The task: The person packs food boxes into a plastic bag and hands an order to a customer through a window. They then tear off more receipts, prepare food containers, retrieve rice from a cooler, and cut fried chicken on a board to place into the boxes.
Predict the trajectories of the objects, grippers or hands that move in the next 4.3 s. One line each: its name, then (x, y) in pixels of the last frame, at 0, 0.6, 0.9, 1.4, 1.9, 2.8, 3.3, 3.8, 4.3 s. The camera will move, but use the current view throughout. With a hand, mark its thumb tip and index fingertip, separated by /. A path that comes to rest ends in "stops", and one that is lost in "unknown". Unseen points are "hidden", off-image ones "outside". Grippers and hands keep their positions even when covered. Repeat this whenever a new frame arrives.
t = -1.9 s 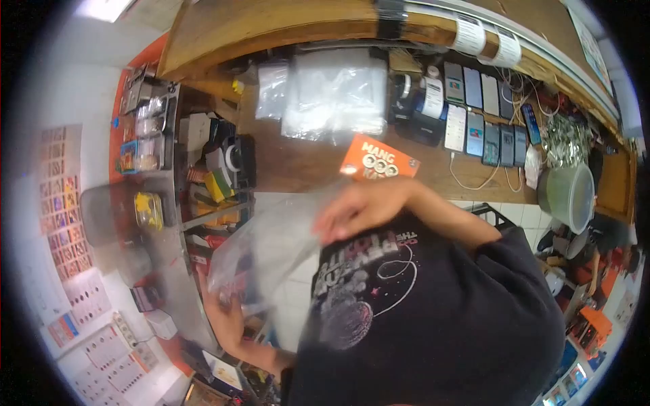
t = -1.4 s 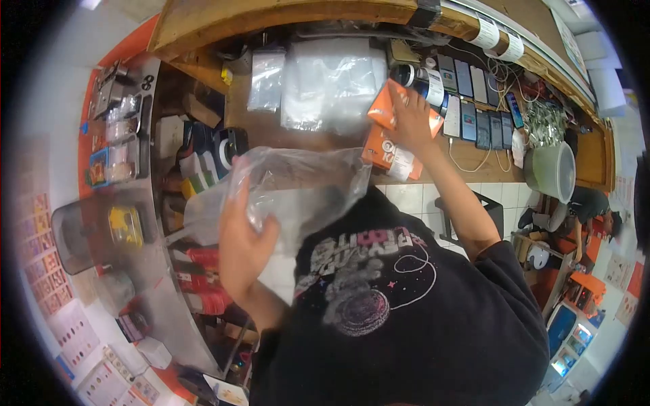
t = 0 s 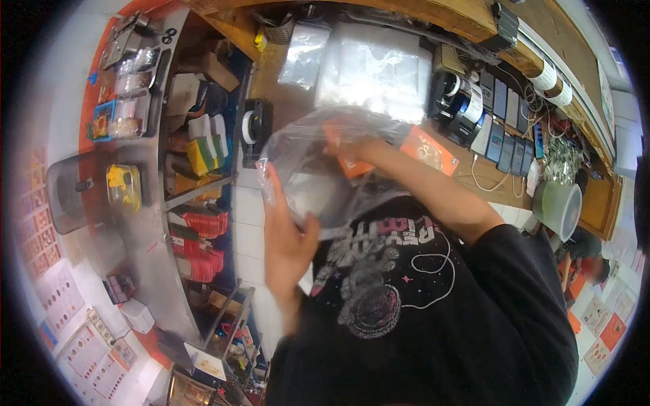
orange and navy food box: (429, 152) (426, 152) (479, 153) (302, 139) (311, 157) stops
orange and navy food box with white label: hidden hidden (405, 170) (405, 170) (405, 170) (417, 157) (415, 156) (413, 155) (429, 95)
left hand: (303, 216)/(267, 166) (289, 196)/(274, 139) (293, 205)/(278, 143) (301, 207)/(265, 150) (281, 209)/(262, 162) (285, 207)/(272, 154) (283, 210)/(273, 162) (283, 211)/(271, 160) (285, 200)/(266, 148)
right hand: (325, 147)/(330, 131) (412, 166)/(429, 133) (474, 145)/(491, 117) (296, 158)/(306, 135) (381, 173)/(362, 165) (425, 162)/(424, 149) (430, 162)/(434, 145) (407, 171)/(416, 135) (427, 154)/(463, 65)

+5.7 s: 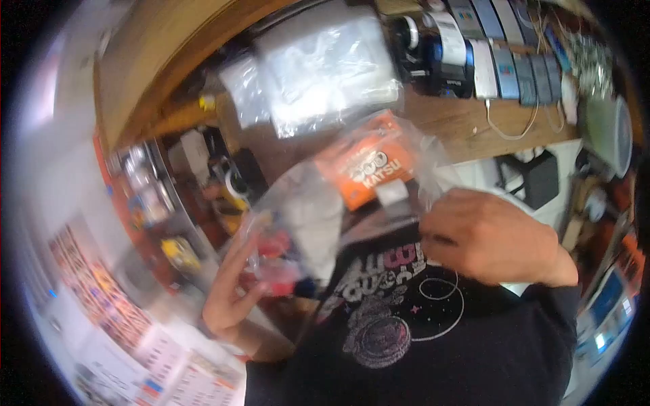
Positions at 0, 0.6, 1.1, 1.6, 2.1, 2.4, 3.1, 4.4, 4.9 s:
large clear plastic bag: (340, 198) (370, 191) stops
small clear plastic bag: hidden hidden (354, 9) (380, 29) (408, 48) (417, 53) (435, 77) (432, 92) (386, 122)
left hand: (257, 267)/(243, 224) outside outside (345, 6)/outside (385, 36)/(377, 8) (389, 24)/(380, 9) outside (315, 4)/outside (312, 175)/(294, 155)
right hand: (448, 258)/(448, 245) (507, 189)/(500, 191) (409, 48)/(425, 21) (413, 48)/(408, 49) (434, 58)/(428, 62) (441, 58)/(437, 61) (446, 90)/(447, 84) (439, 109)/(435, 98) (423, 150)/(406, 128)

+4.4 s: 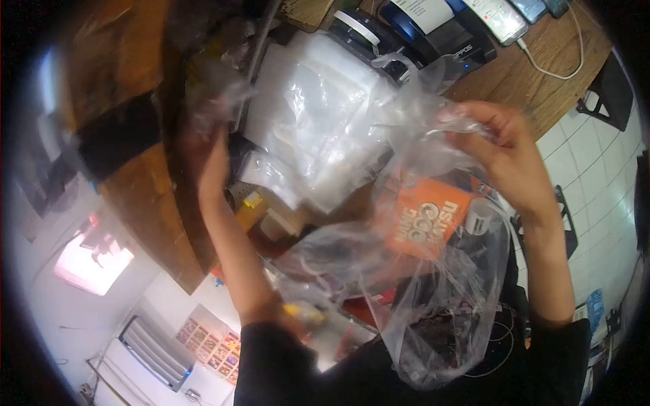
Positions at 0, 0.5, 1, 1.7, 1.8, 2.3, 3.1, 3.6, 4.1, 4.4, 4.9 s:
large clear plastic bag: (411, 274) (411, 274) (394, 271) (331, 367) (342, 358) (388, 225) (386, 226) (384, 211) (397, 211) (387, 223) (385, 215)
orange and navy food box with white label: (429, 216) (429, 216) (429, 216) (429, 216) (429, 216) (399, 212) (386, 198) stops
small clear plastic bag: (427, 117) (312, 316) hidden hidden hidden hidden hidden hidden hidden hidden hidden
left hand: (224, 113)/(218, 100) (335, 290)/(305, 287) (345, 368)/(343, 374) (284, 349)/(275, 350) (305, 331)/(260, 318) (379, 221)/(348, 199) (410, 206)/(392, 193) (398, 191)/(382, 179) (401, 227)/(367, 200) (395, 240)/(368, 216) (408, 217)/(384, 198)
right hand: (450, 140)/(436, 120) (368, 339)/(321, 338) (372, 212)/(376, 200) (411, 405)/(417, 399) outside (379, 261)/(367, 231) (400, 280)/(387, 267) (275, 20)/outside (284, 3)/outside (314, 56)/(321, 65) (408, 232)/(406, 226)

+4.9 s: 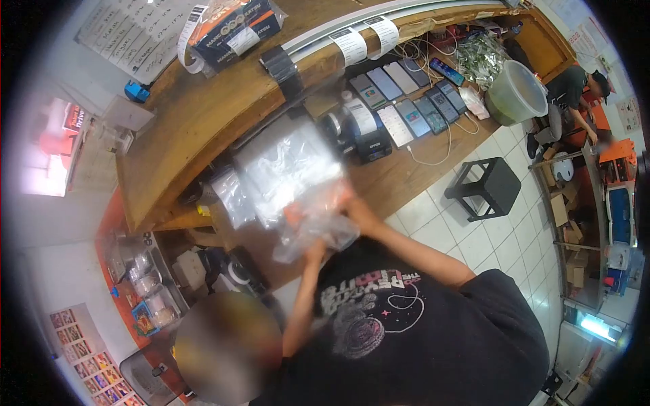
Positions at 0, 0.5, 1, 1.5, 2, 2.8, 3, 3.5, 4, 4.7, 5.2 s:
left hand: (329, 232)/(315, 217) (325, 230)/(312, 214) (325, 227)/(316, 214) (326, 223)/(321, 212) (323, 221)/(318, 211) (313, 226)/(305, 215) (312, 226)/(302, 213) (318, 231)/(318, 216) (317, 225)/(314, 217) (319, 227)/(308, 217) (324, 219)/(302, 206)
right hand: (335, 218)/(334, 214) (336, 203)/(336, 197) (335, 219)/(338, 211) (333, 218)/(332, 212) (331, 219)/(332, 213) (330, 224)/(328, 218) (329, 224)/(326, 221) (334, 228)/(336, 224) (340, 225)/(338, 223) (321, 250)/(315, 237) (331, 234)/(323, 216)

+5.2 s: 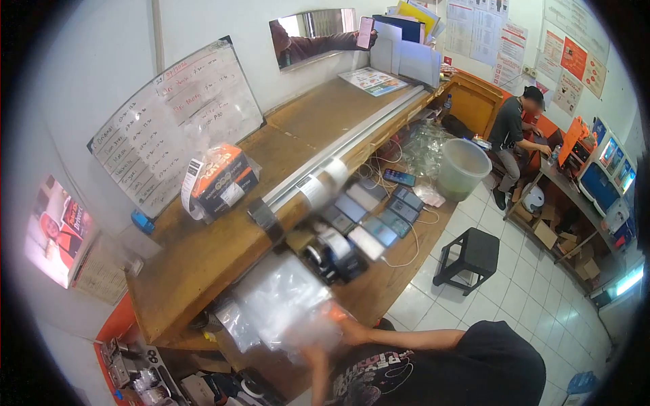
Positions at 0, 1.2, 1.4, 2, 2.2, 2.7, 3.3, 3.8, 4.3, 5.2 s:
bagged order of boxes with receipt: (219, 182) (219, 182) (219, 182) (252, 138) (290, 109) (325, 100) (334, 91) (334, 91) hidden hidden
white paper receipt: (314, 192) (314, 192) (314, 192) (314, 192) (314, 192) (314, 192) (312, 199) (325, 238) (299, 381) outside
left hand: (321, 333)/(300, 325) (203, 288)/(197, 288) (210, 284)/(199, 282) (210, 287)/(198, 285) (221, 312)/(210, 310) (277, 272)/(267, 267) (318, 207)/(307, 205) (346, 259)/(306, 245) (315, 395)/(298, 377) outside
right hand: (328, 340)/(319, 328) (269, 239)/(267, 236) (238, 174)/(237, 169) (254, 102)/(260, 102) (294, 78)/(297, 77) (327, 77)/(328, 73) (328, 201)/(328, 194) (321, 210)/(313, 189) (282, 367)/(277, 364) outside

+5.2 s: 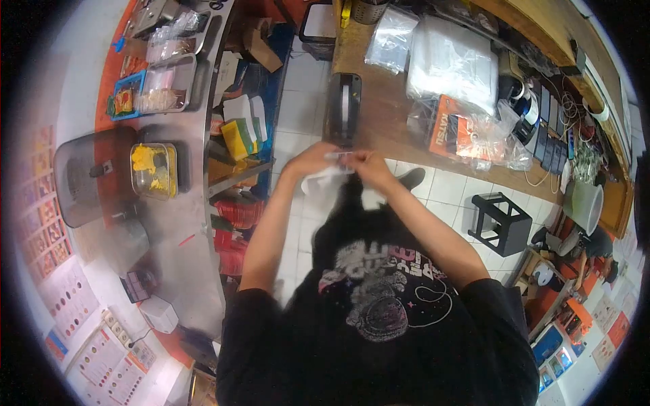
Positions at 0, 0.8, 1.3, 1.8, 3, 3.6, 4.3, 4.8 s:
large clear plastic bag: (469, 134) (469, 134) (469, 134) (469, 134) (469, 134) (469, 134) (482, 142) (466, 132)
orange and navy food box with white label: (463, 132) (463, 132) (463, 132) (463, 132) (463, 132) (463, 132) (474, 141) (465, 136)
white paper receipt: (330, 171) (329, 175) (334, 172) (334, 168) (340, 166) (344, 165) (463, 144) (451, 141)
left hand: (340, 166)/(342, 156) (336, 169)/(341, 163) (338, 170)/(343, 163) (338, 166)/(342, 158) (343, 153)/(343, 154) (344, 149)/(344, 151) (471, 127)/(468, 123) (454, 116)/(449, 102)
right hand: (348, 157)/(346, 158) (344, 132)/(356, 139) (345, 132)/(350, 135) (350, 141)/(352, 146) (350, 176)/(346, 181) (345, 179)/(344, 189) (462, 159)/(459, 166) (471, 158)/(467, 158)

